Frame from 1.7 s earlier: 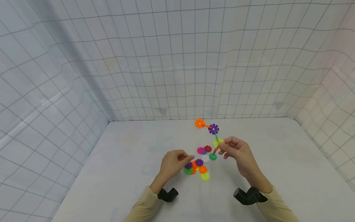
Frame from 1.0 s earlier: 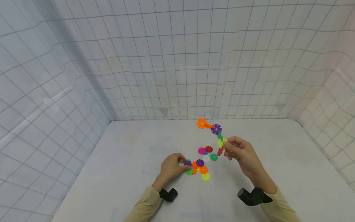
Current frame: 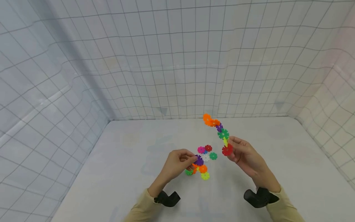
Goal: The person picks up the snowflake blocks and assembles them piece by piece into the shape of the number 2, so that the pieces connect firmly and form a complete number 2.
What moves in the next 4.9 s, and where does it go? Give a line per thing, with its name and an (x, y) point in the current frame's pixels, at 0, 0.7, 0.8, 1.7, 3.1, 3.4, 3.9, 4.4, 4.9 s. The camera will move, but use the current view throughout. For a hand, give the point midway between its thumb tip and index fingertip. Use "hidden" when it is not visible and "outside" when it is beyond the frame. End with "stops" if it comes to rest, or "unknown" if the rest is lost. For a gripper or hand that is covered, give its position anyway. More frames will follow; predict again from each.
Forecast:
multicolored snowflake block chain: (222, 132) (216, 134) (216, 135) (211, 141) (204, 133) (202, 131) (206, 128) (210, 126) (211, 124)
purple snowflake block: (198, 160) (214, 164) (213, 164) (208, 163) (204, 156) (208, 151) (211, 148) (217, 146) (218, 145)
light green snowflake block: (189, 172) (189, 172) (189, 172) (189, 172) (189, 172) (189, 172) (189, 173) (187, 168) (185, 163)
left hand: (191, 159) (205, 165) (205, 164) (200, 163) (195, 156) (196, 156) (185, 166) (182, 169) (181, 163)
right hand: (222, 142) (216, 145) (216, 145) (211, 149) (199, 158) (203, 152) (208, 149) (214, 145) (214, 145)

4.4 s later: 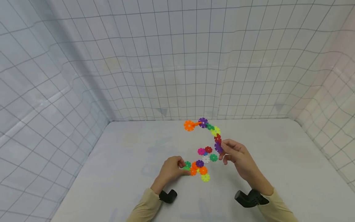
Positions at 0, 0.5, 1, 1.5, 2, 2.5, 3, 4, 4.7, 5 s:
multicolored snowflake block chain: (210, 127) (212, 125) (211, 126) (208, 129) (206, 131) (207, 132) (207, 134) (206, 132) (210, 126) (213, 124)
purple snowflake block: (218, 147) (218, 147) (217, 147) (215, 149) (211, 151) (210, 153) (211, 155) (210, 153) (217, 146) (221, 143)
light green snowflake block: (187, 169) (185, 164) (200, 159) (204, 156) (204, 157) (204, 158) (205, 161) (204, 159) (211, 152) (216, 150)
left hand: (182, 170) (181, 165) (192, 160) (196, 159) (197, 161) (198, 162) (199, 164) (198, 162) (192, 160) (185, 161)
right hand: (214, 147) (215, 146) (213, 148) (211, 151) (208, 153) (207, 158) (208, 161) (207, 159) (212, 151) (216, 148)

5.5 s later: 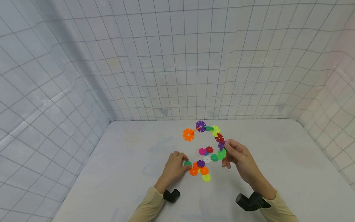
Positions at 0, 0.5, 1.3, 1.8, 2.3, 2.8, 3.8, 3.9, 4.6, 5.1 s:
purple snowflake block: (221, 146) (222, 146) (222, 146) (219, 146) (216, 148) (215, 148) (216, 152) stops
light green snowflake block: (221, 155) (223, 155) (222, 155) (219, 155) (215, 156) (213, 156) (211, 160) stops
teal green snowflake block: (187, 164) (187, 166) (203, 166) (208, 168) (209, 166) (208, 165) (205, 165) stops
left hand: (183, 164) (183, 166) (196, 166) (201, 167) (203, 167) (201, 166) (198, 165) stops
right hand: (218, 148) (218, 148) (217, 148) (216, 150) (215, 151) (213, 152) (212, 159) stops

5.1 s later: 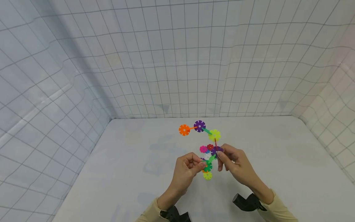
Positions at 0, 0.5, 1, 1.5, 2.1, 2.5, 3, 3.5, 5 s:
multicolored snowflake block chain: (207, 131) (209, 130) (217, 125) (219, 128) (208, 135) (219, 133) (219, 135) (219, 135) (212, 133)
purple snowflake block: (217, 152) (217, 150) (221, 146) (228, 149) (223, 154) (227, 153) (228, 154) (228, 155) (220, 152)
light green snowflake block: (212, 158) (212, 158) (217, 153) (232, 158) (224, 164) (230, 164) (231, 164) (231, 165) (220, 162)
teal green snowflake block: (207, 166) (208, 164) (208, 164) (209, 165) (209, 165) (209, 166) (209, 167) (208, 167) (215, 175)
left hand: (199, 164) (199, 163) (199, 163) (200, 164) (200, 164) (201, 164) (200, 165) (200, 165) (206, 174)
right hand: (213, 158) (214, 156) (216, 150) (224, 152) (218, 154) (220, 152) (220, 153) (220, 153) (213, 146)

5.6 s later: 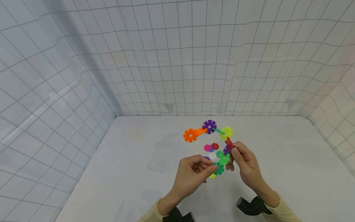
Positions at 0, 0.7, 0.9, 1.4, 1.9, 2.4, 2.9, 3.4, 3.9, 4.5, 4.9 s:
multicolored snowflake block chain: (219, 131) (217, 127) (227, 121) (233, 115) (231, 116) (228, 118) (221, 124) (219, 125) (218, 128) (216, 130) (214, 126)
purple snowflake block: (227, 150) (226, 148) (233, 144) (237, 137) (236, 138) (234, 141) (227, 146) (227, 148) (225, 150) (222, 151) (223, 148)
light green snowflake block: (224, 158) (220, 156) (226, 152) (231, 144) (230, 145) (228, 148) (223, 154) (222, 155) (219, 157) (216, 159) (217, 155)
teal green snowflake block: (218, 168) (215, 164) (216, 163) (196, 160) (193, 163) hidden hidden hidden hidden hidden hidden
orange snowflake block: hidden hidden hidden (199, 167) (199, 167) (196, 168) (208, 165) (214, 164) (212, 165) (209, 164) (211, 161)
left hand: (209, 167) (206, 163) (208, 162) (191, 158) (193, 165) (190, 168) (202, 165) (206, 164) (204, 163) (203, 161) (204, 160)
right hand: (223, 152) (221, 154) (227, 150) (232, 143) (231, 144) (229, 147) (224, 151) (222, 153) (219, 155) (217, 157) (218, 154)

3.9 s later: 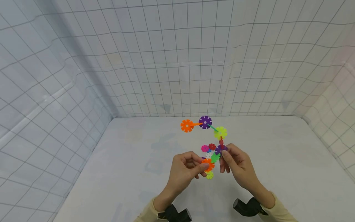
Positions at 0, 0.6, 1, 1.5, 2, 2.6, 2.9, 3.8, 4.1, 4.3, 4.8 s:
multicolored snowflake block chain: (214, 128) (213, 130) (211, 126) (211, 125) (202, 123) (205, 120) (207, 117) (213, 115) stops
purple snowflake block: (221, 150) (219, 152) (219, 148) (219, 146) (218, 133) (221, 130) (223, 130) (226, 129) stops
light green snowflake block: (216, 158) (213, 159) (214, 155) (213, 152) (217, 141) (220, 138) (221, 138) (224, 137) stops
orange snowflake block: (209, 165) (206, 165) (208, 162) (206, 158) (216, 149) (218, 146) (219, 145) (220, 143) stops
left hand: (201, 164) (199, 162) (201, 161) (199, 156) (203, 156) (202, 165) (201, 164) (197, 163) (196, 162) (196, 162) (195, 160)
right hand: (216, 156) (214, 157) (215, 154) (204, 161) (212, 149) (215, 147) (215, 147) (217, 145) stops

